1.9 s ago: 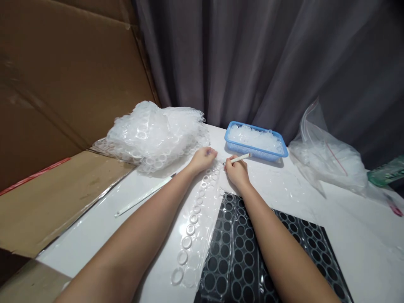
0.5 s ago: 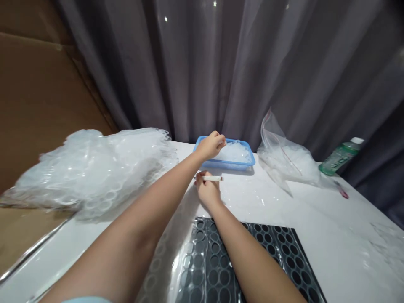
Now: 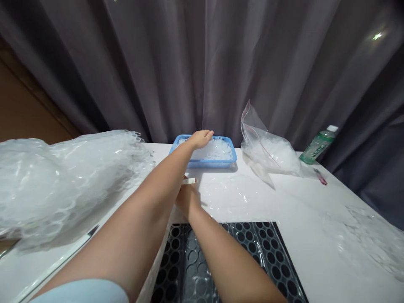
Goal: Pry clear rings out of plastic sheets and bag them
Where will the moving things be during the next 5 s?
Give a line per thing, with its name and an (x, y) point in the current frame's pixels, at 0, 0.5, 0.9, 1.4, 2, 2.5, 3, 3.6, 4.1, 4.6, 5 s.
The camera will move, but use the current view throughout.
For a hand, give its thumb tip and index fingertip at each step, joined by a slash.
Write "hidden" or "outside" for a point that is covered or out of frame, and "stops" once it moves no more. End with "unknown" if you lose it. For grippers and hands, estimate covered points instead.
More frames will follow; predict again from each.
white pen-shaped craft knife: (190, 182) (192, 179) (186, 184) (182, 188) (184, 191) (182, 194) (182, 196) (181, 201) (175, 206) (178, 204) (177, 209)
left hand: (213, 135)/(211, 139) (205, 132)/(203, 133) (160, 187)/(163, 186) (165, 188)/(167, 189) (161, 191)/(161, 192) (146, 180)/(153, 189) (162, 201)/(162, 202) (150, 205)/(152, 206) (138, 200)/(143, 206) (154, 221)/(158, 223) (146, 211)/(150, 216)

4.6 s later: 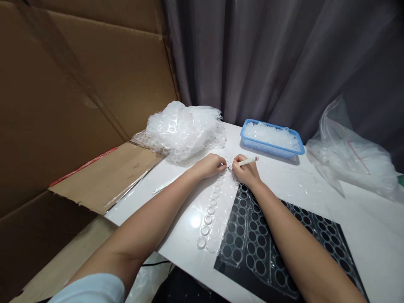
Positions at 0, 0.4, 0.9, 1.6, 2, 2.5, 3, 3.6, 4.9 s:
white pen-shaped craft knife: (246, 162) (244, 164) (246, 161) (243, 162) (241, 162) (239, 163) (238, 162) (236, 164) (244, 182)
left hand: (226, 167)/(226, 170) (223, 158)/(222, 163) (225, 170)/(225, 171) (222, 173)/(212, 173) (222, 178)/(221, 179) (220, 175)/(219, 176) (220, 176)/(218, 180) (219, 176)/(216, 176) (220, 191)/(219, 189)
right hand: (235, 162)/(234, 166) (234, 163)/(234, 167) (235, 164)/(234, 169) (233, 166)/(232, 171) (231, 168)/(231, 172) (230, 169)/(230, 173) (227, 168)/(230, 174) (227, 170)/(229, 176) (229, 179)/(231, 187)

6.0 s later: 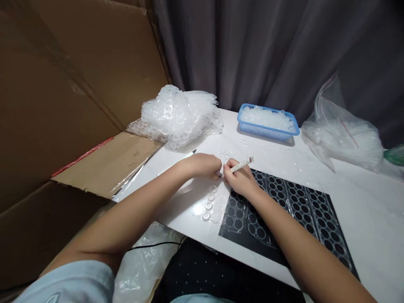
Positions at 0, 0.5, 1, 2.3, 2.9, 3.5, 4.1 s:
white pen-shaped craft knife: (239, 166) (237, 168) (237, 167) (234, 169) (234, 171) (235, 172) (232, 174)
handful of clear rings: hidden (209, 166) hidden (185, 155) (208, 186) (180, 177) (212, 199)
left hand: (216, 177)/(211, 178) (216, 172)/(213, 172) (217, 174)/(216, 175) (203, 161)/(199, 159) (218, 189)/(218, 188) (197, 175)/(198, 177) (213, 201)/(216, 200)
right hand: (226, 167)/(228, 174) (225, 168)/(227, 175) (225, 168)/(228, 175) (223, 171)/(227, 178) (221, 176)/(225, 184) (223, 176)/(227, 184) (219, 182)/(224, 190)

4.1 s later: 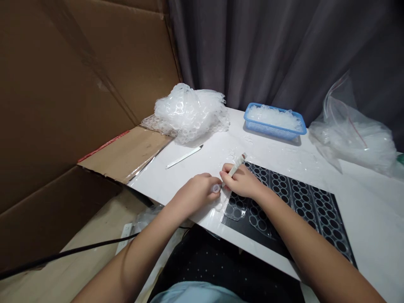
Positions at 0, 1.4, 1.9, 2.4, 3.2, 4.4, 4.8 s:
white pen-shaped craft knife: (235, 167) (231, 168) (231, 171) (230, 172) (292, 159) hidden (295, 191)
handful of clear rings: (215, 189) (185, 189) (207, 196) (211, 199) (234, 105) hidden hidden
left hand: (216, 191)/(219, 190) (200, 186)/(199, 187) (211, 198)/(214, 194) (215, 199)/(214, 198) (247, 103)/(242, 108) (293, 96)/(282, 102) (296, 85)/(286, 92)
right hand: (223, 173)/(227, 181) (218, 177)/(222, 185) (218, 177)/(222, 185) (216, 179)/(221, 188) (260, 161)/(258, 168) unknown

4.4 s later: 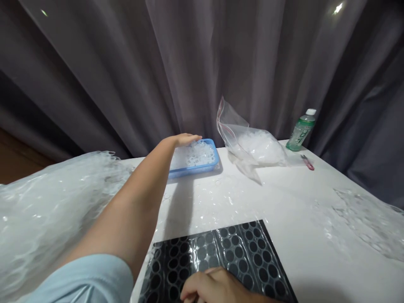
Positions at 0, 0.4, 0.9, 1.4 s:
white pen-shaped craft knife: hidden outside (235, 295) (256, 235)
clear perforated plastic sheet: (202, 257) (202, 257) (208, 294) (217, 231)
left hand: (200, 138)/(197, 142) (191, 134)/(190, 138) (153, 290)/(161, 254) (206, 221)/(201, 213)

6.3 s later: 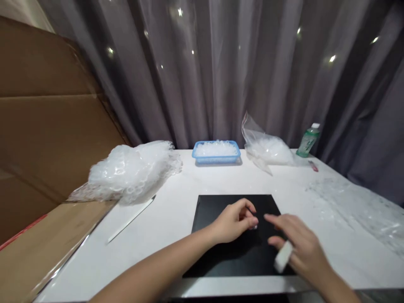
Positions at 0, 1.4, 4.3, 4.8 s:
blue plastic basket of rings: (216, 151) (216, 151) (243, 181) (257, 198)
left hand: (261, 222)/(258, 217) (214, 167)/(216, 169) unknown

